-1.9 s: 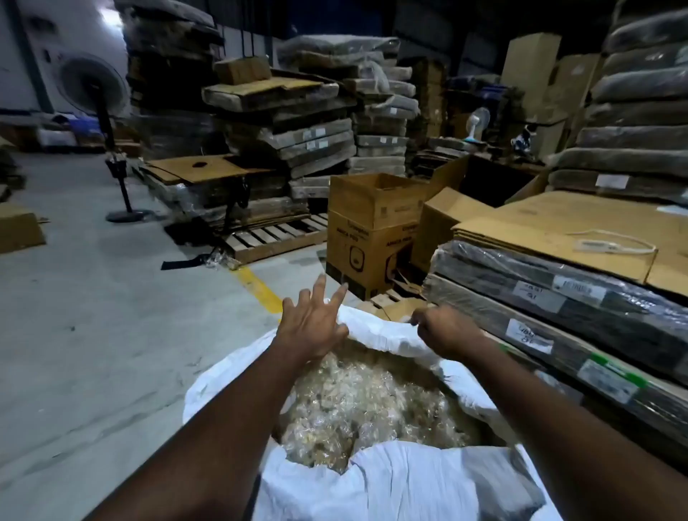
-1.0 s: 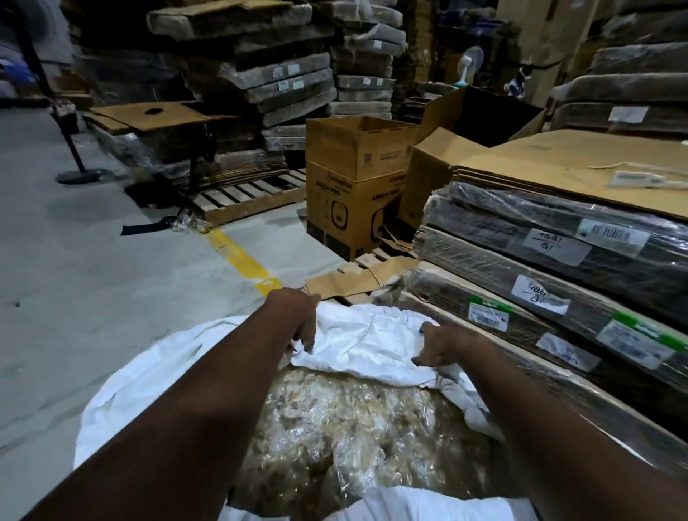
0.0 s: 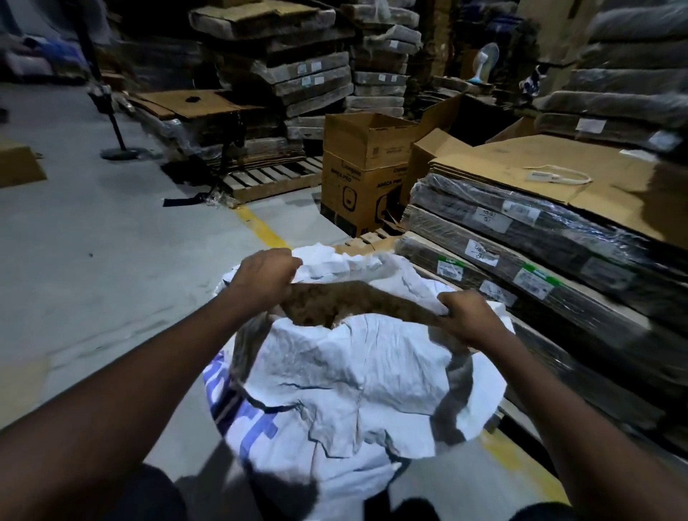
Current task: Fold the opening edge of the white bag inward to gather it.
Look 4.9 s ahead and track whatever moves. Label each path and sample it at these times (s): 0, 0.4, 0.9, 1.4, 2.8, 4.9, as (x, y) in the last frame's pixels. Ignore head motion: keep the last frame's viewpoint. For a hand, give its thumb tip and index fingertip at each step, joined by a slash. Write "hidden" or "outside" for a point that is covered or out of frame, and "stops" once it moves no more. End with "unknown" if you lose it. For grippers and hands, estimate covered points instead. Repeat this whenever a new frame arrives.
large white woven sack: (349, 376) (353, 398) (347, 370) (346, 374) (333, 376) (348, 341)
left hand: (286, 279)/(289, 275) (365, 354)/(367, 346) (311, 299)/(291, 283) (302, 334)/(258, 289) (362, 339)/(362, 306) (359, 241)/(351, 218)
right hand: (426, 318)/(452, 320) (371, 337)/(380, 338) (383, 278)/(385, 292) (425, 330)/(466, 311) (407, 293)/(408, 305) (401, 258)/(397, 257)

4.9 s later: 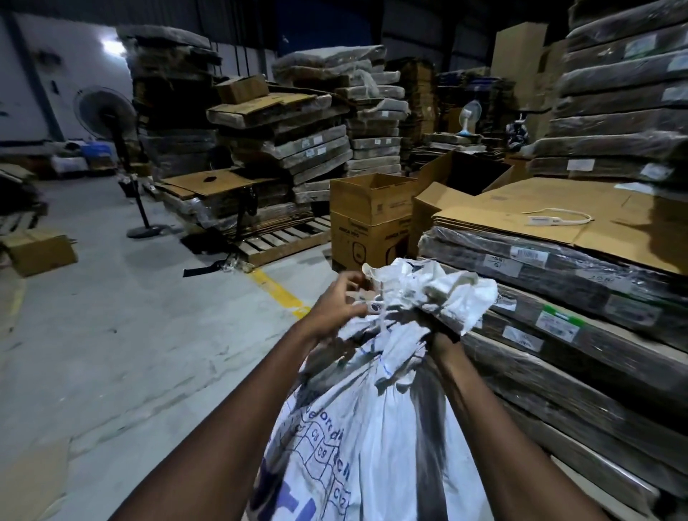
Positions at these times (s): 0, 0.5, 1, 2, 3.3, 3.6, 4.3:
large white woven sack: (376, 408) (365, 400) (367, 402) (386, 396) hidden (378, 401) (376, 398)
left hand: (376, 306)/(366, 283) (425, 362)/(411, 341) (390, 341)/(376, 345) (397, 337)/(404, 327) unknown
right hand: (419, 316)/(414, 315) (410, 309)/(414, 307) (373, 370)/(398, 333) (417, 332)/(396, 328) unknown

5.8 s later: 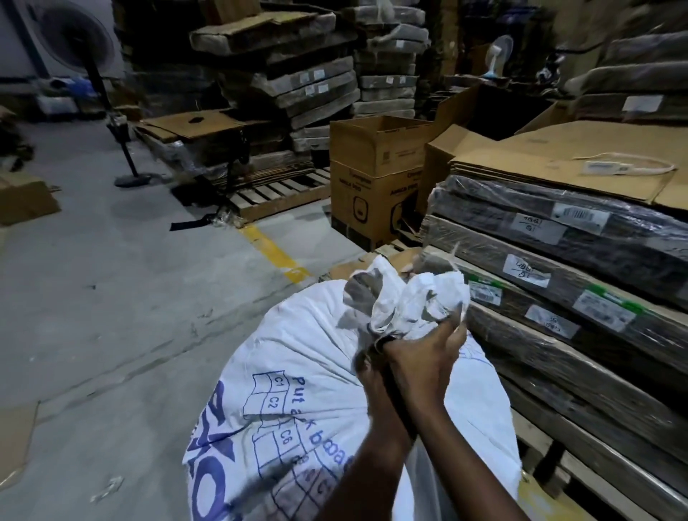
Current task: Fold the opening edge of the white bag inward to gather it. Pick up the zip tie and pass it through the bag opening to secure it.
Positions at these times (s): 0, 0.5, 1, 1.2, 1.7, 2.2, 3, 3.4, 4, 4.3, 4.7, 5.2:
large white woven sack: (349, 403) (347, 402) (344, 401) (343, 403) (345, 402) (336, 399) (342, 398) (344, 393) (349, 391) (345, 392) (342, 368) (380, 305)

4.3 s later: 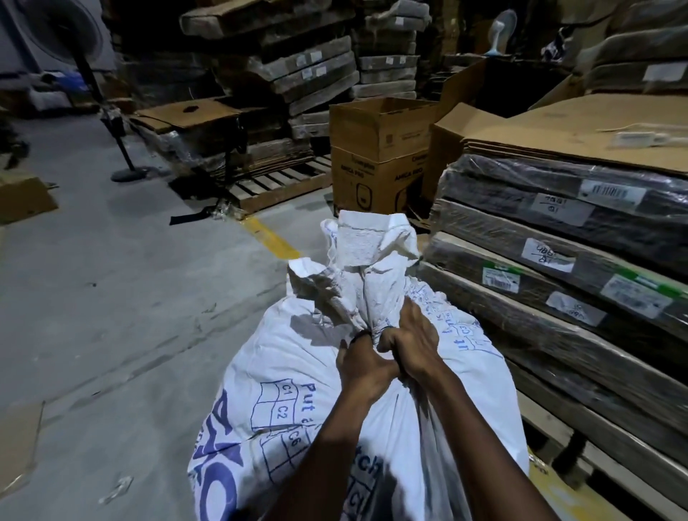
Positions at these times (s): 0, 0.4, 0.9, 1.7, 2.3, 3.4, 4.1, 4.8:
large white woven sack: (360, 392) (355, 366) (392, 296) (390, 301) (357, 386) (364, 396) stops
white zip tie with tag: (650, 137) (650, 137) (650, 137) (601, 132) (430, 357) (417, 371) (446, 386) (408, 340)
left hand: (402, 364)/(383, 345) (386, 303)/(372, 304) (424, 257)/(404, 259) (422, 261)/(402, 264) (414, 331)/(386, 330) (406, 334)/(379, 328) (406, 338)/(375, 332) (411, 334)/(381, 326)
right hand: (379, 344)/(389, 317) (394, 306)/(406, 277) (529, 150)/(528, 142) (548, 157)/(543, 154) (420, 348)/(420, 351) (413, 347)/(470, 304) (475, 328)/(465, 318) (409, 343)/(398, 344)

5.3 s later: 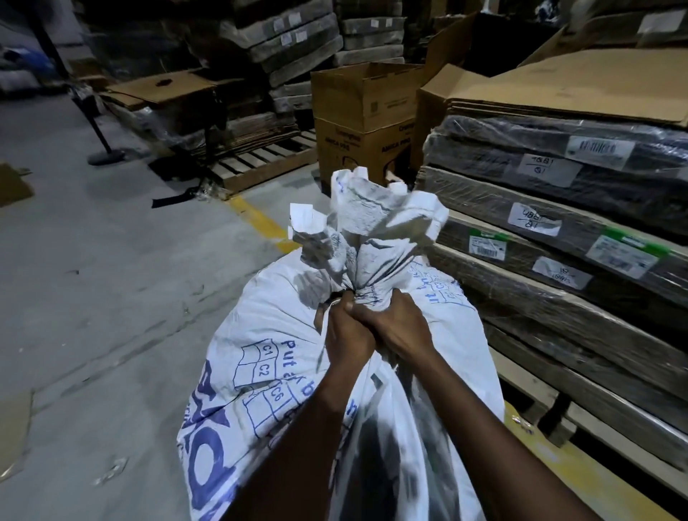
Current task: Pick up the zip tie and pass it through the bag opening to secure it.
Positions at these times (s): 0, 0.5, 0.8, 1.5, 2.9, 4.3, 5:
white zip tie with tag: (360, 312) (351, 310) (358, 314) (382, 309) (436, 316) (411, 333) (412, 338)
left hand: (358, 300)/(361, 302) (340, 319)/(347, 312) (344, 304)/(355, 294) (364, 327)/(367, 329) (403, 309)/(392, 324) (409, 326)/(401, 328) (415, 339)/(400, 330)
right hand: (347, 301)/(370, 299) (371, 280)/(386, 299) (366, 280)/(379, 296) (368, 303)/(381, 308) (439, 318)/(426, 322) (426, 341)/(411, 327) (423, 346)/(419, 337)

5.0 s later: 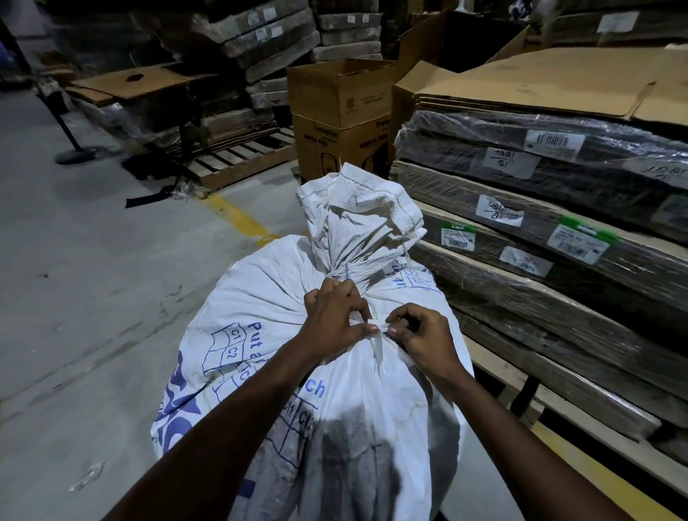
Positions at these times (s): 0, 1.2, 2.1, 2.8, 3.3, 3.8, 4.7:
white zip tie with tag: (381, 327) (344, 314) (340, 326) (345, 321) (351, 309) (338, 305) (341, 315)
left hand: (383, 327)/(369, 319) (337, 320)/(347, 311) (327, 317)/(337, 311) (337, 307)/(337, 292) (346, 285)/(323, 288) (332, 280)/(319, 295) (337, 284)/(318, 294)
right hand: (391, 334)/(387, 325) (347, 324)/(352, 325) (331, 328)/(369, 335) (338, 322)/(374, 333) (364, 310)/(363, 307) (356, 307)/(343, 296) (352, 319)/(347, 312)

